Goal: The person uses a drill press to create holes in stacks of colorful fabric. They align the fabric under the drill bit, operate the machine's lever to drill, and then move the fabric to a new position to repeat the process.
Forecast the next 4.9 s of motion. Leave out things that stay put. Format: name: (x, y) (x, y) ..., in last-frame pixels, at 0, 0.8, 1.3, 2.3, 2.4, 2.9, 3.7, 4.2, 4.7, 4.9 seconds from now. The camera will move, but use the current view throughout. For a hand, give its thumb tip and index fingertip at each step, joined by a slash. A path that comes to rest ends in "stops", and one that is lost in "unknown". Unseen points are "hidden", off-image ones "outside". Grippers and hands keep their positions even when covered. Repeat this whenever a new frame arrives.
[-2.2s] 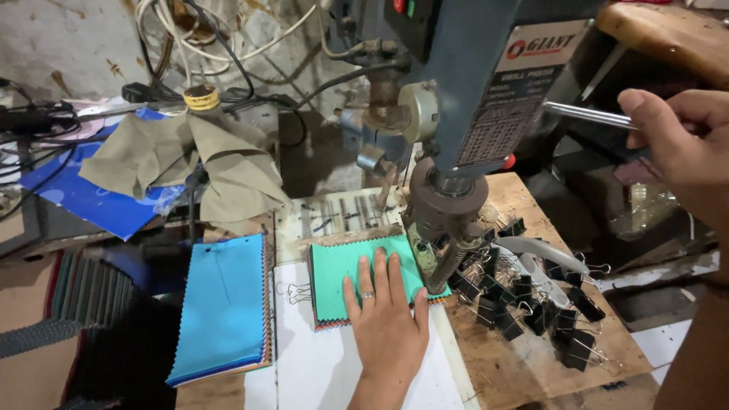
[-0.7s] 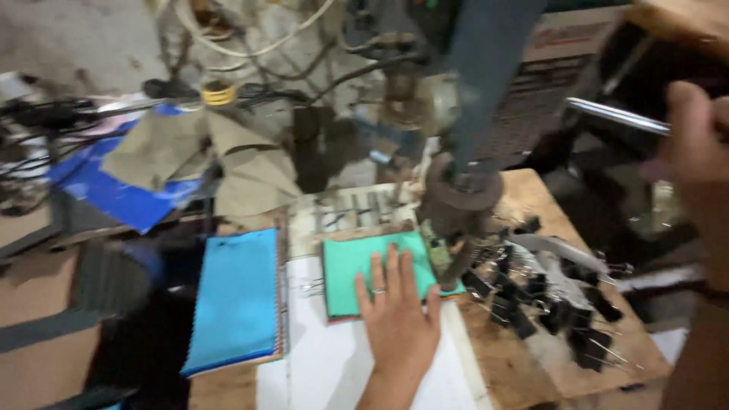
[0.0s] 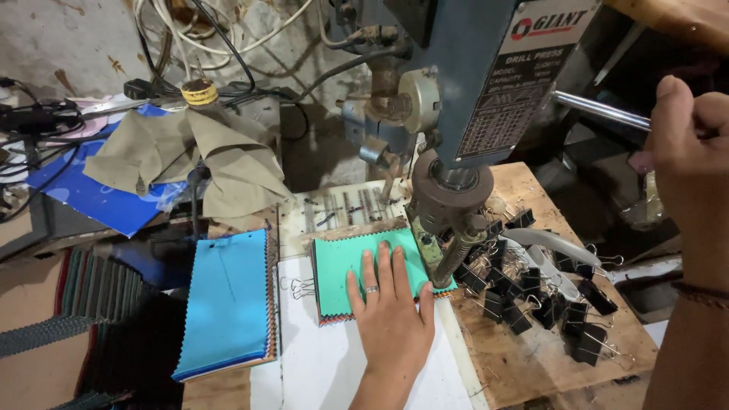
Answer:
drill press feed lever with red knobs: (606, 112) (602, 113) (598, 113) (608, 108) (601, 108) (598, 111) stops
right hand: (669, 77)/(678, 160) (673, 83)/(695, 168) (655, 87)/(646, 160) (597, 117)/(630, 149) (596, 118)/(623, 147) (593, 120)/(631, 162) (583, 122)/(620, 148) (583, 123)/(636, 168) (590, 123)/(628, 166) (592, 122)/(635, 172)

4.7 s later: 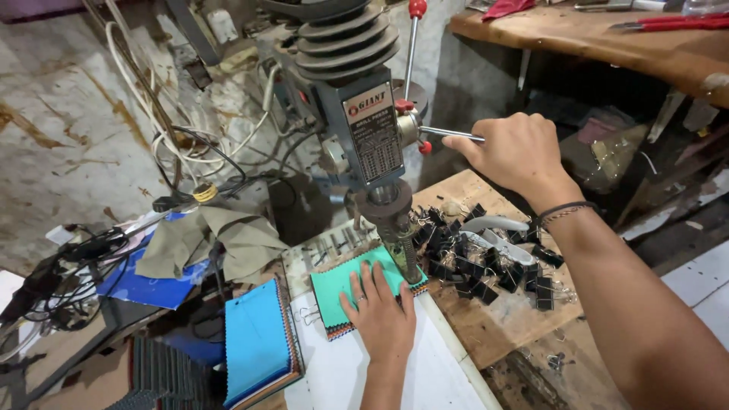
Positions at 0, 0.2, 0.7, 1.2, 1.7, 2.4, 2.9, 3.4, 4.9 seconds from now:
drill press feed lever with red knobs: (452, 133) (451, 133) (451, 133) (455, 132) (457, 132) (458, 133) (460, 135) (463, 137) (468, 141)
right hand: (448, 138)/(490, 156) (447, 137)/(493, 159) (446, 140)/(493, 158) (447, 140)/(487, 151) (448, 140)/(484, 141) (448, 140)/(485, 146) (454, 142)/(499, 162) (457, 143)/(501, 162) (466, 148)/(500, 172)

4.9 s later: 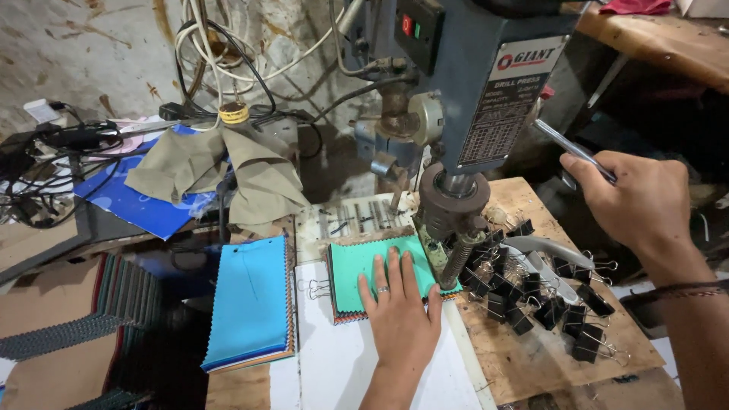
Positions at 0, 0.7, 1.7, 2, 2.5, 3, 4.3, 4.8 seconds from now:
drill press feed lever with red knobs: (573, 148) (570, 150) (567, 151) (568, 151) (566, 151) (565, 151) (561, 151) (559, 153)
right hand: (569, 156)/(598, 196) (567, 158)/(597, 197) (565, 159)/(599, 200) (566, 159)/(597, 199) (565, 159)/(597, 200) (563, 160)/(592, 196) (558, 162)/(587, 200) (554, 162)/(578, 198)

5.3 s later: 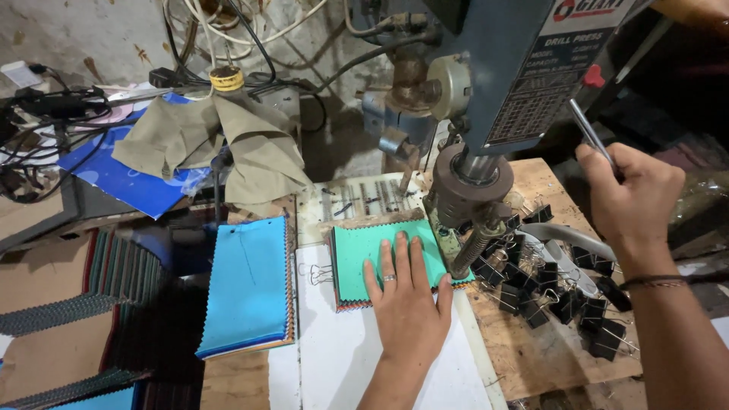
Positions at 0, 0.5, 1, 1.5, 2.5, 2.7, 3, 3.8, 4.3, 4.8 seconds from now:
drill press feed lever with red knobs: (592, 134) (586, 135) (580, 137) (576, 138) (567, 137) (566, 134) (583, 140) (641, 40) outside outside
left hand: (448, 275)/(416, 238) (449, 274)/(416, 239) (449, 274)/(416, 238) (449, 275)/(416, 238) (449, 274)/(417, 238) (450, 275)/(417, 239) (451, 279)/(418, 242) (449, 281)/(415, 245) (401, 307)/(400, 264) (390, 284)/(395, 274)
right hand: (587, 147)/(615, 192) (587, 149)/(601, 190) (584, 147)/(592, 190) (570, 146)/(588, 187) (561, 137)/(571, 180) (558, 136)/(565, 176) (564, 140)/(580, 185) (618, 64)/(611, 61) (663, 118)/(665, 68) (442, 303)/(427, 287)

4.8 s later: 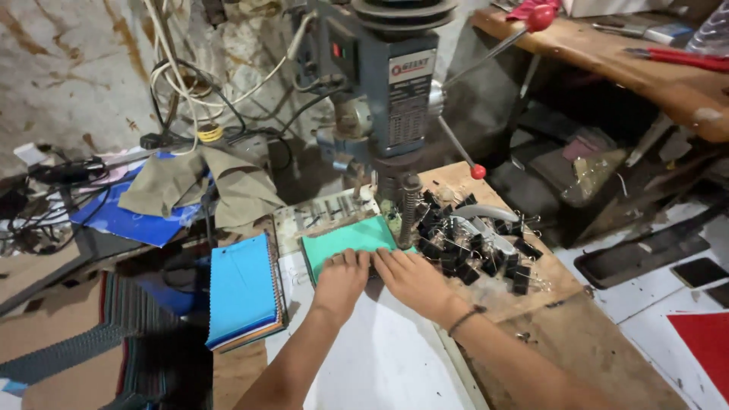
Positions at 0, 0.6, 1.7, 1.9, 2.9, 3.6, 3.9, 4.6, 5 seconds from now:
green-topped fabric swatch stack: (351, 251) (402, 387) outside outside outside (403, 391) (398, 391) (394, 393) (387, 355)
screwdriver: hidden (498, 376) outside outside (464, 396) (545, 364) (540, 341) stops
left hand: (353, 272)/(356, 262) (412, 337)/(383, 320) (440, 363)/(422, 338) (439, 364)/(425, 341) (442, 364)/(426, 335) (431, 375)/(423, 339) outside outside outside/(339, 395)
right hand: (387, 270)/(374, 259) (484, 385)/(483, 344) outside outside outside (554, 402)/(537, 378) (527, 407)/(485, 353) (496, 389)/(448, 348) (453, 382)/(445, 355)

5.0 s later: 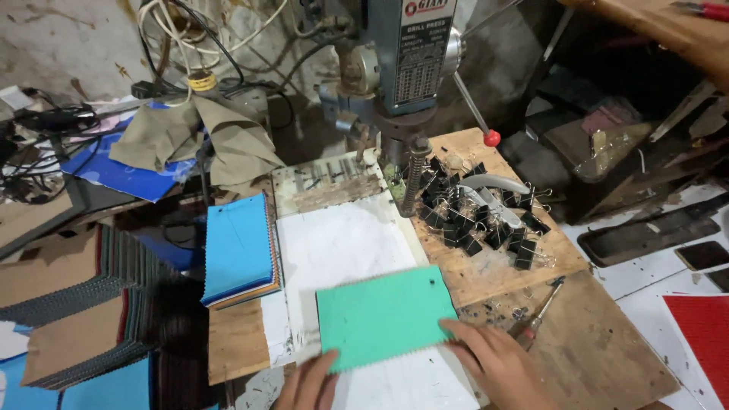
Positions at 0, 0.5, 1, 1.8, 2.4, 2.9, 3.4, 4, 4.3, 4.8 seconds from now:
green-topped fabric swatch stack: (385, 319) (358, 226) (357, 220) stops
drill press feed lever with red knobs: (492, 16) (492, 16) (492, 16) (492, 16) (492, 16) outside (503, 68) (492, 100) (476, 103) (458, 102)
left hand: (335, 379)/(336, 353) (320, 272)/(319, 249) (322, 266)/(318, 241) (324, 266)/(317, 240) (373, 252)/(357, 217) (404, 239)/(374, 192) stops
right hand: (450, 348)/(444, 322) (415, 246)/(411, 224) (413, 234)/(422, 208) (414, 237)/(421, 217) (410, 239)/(420, 218) outside (551, 72)/(544, 100) (509, 130)/(506, 138) (479, 134)/(487, 146) (452, 113)/(458, 117)

